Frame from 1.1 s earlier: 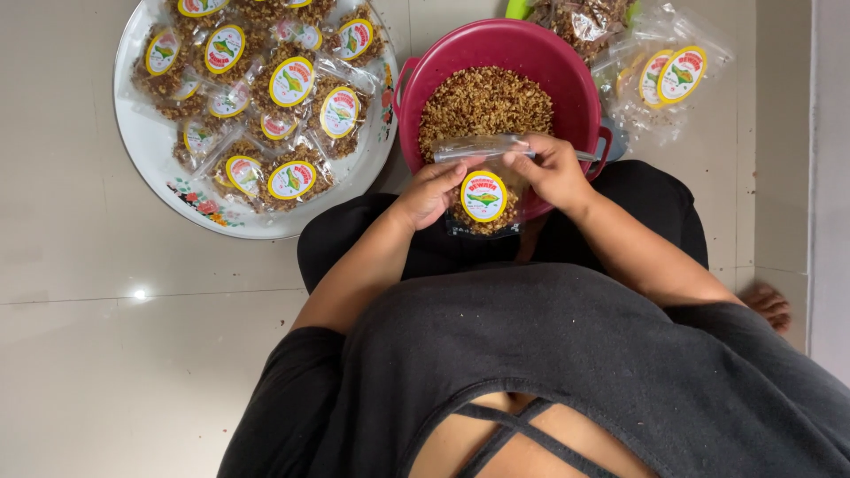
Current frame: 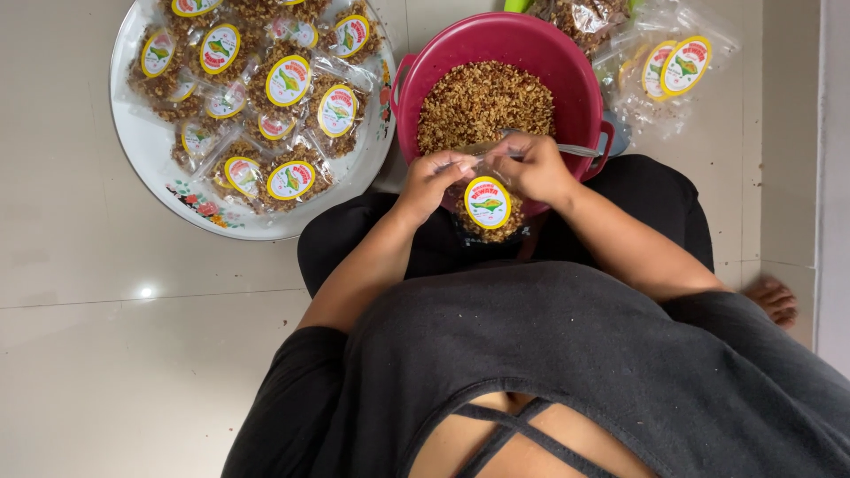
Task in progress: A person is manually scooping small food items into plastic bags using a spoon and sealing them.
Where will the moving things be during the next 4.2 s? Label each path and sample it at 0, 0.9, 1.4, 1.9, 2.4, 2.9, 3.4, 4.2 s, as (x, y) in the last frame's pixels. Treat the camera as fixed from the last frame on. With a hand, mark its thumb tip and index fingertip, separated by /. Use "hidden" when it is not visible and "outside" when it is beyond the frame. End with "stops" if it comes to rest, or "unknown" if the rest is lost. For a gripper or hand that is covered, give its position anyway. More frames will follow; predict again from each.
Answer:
clear snack pouch with yellow oval label: (487, 197) (473, 165) (475, 128) (473, 147) (473, 152) (471, 161) (477, 176) (486, 176)
left hand: (472, 167)/(475, 162) (427, 132)/(438, 131) (480, 182)/(470, 153) (487, 184)/(485, 175) (484, 184)/(481, 177) (482, 169)/(477, 169) (482, 170)/(479, 159) (485, 179)/(487, 171)
right hand: (488, 159)/(485, 159) (478, 200)/(476, 182) (474, 170)/(476, 144) (470, 180)/(473, 170) (470, 173)/(471, 166) (470, 171)/(469, 171) (474, 167)/(474, 176) (488, 142)/(482, 151)

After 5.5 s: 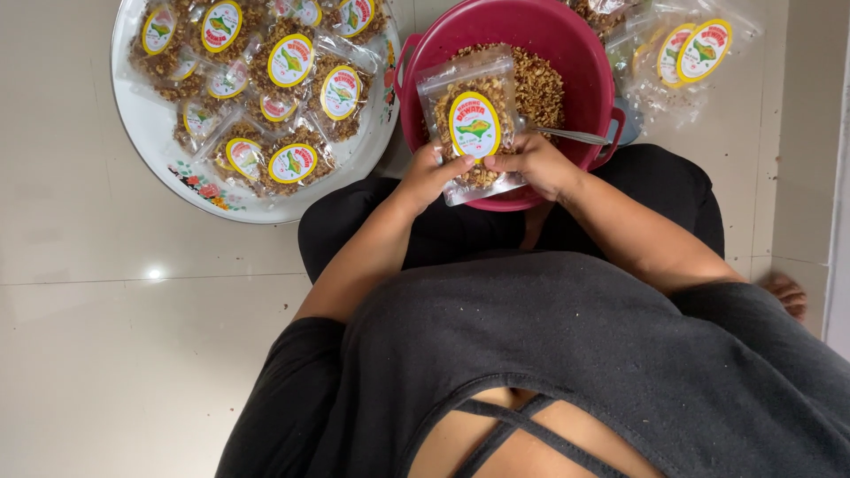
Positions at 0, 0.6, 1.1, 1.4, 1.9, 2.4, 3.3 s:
clear snack pouch with yellow oval label: (474, 126) (473, 145) (480, 157) (482, 162) (479, 169) (481, 175) (491, 154)
left hand: (481, 157)/(474, 143) (485, 160)/(484, 152) (489, 159)/(486, 152) (486, 166)/(484, 158) (484, 158)/(481, 153) (488, 152)/(483, 152) (486, 175)/(484, 145)
right hand: (476, 158)/(479, 153) (473, 163)/(474, 155) (478, 165)/(478, 157) (475, 154)/(474, 149) (474, 147)/(471, 149) (479, 147)/(476, 152) (489, 129)/(489, 135)

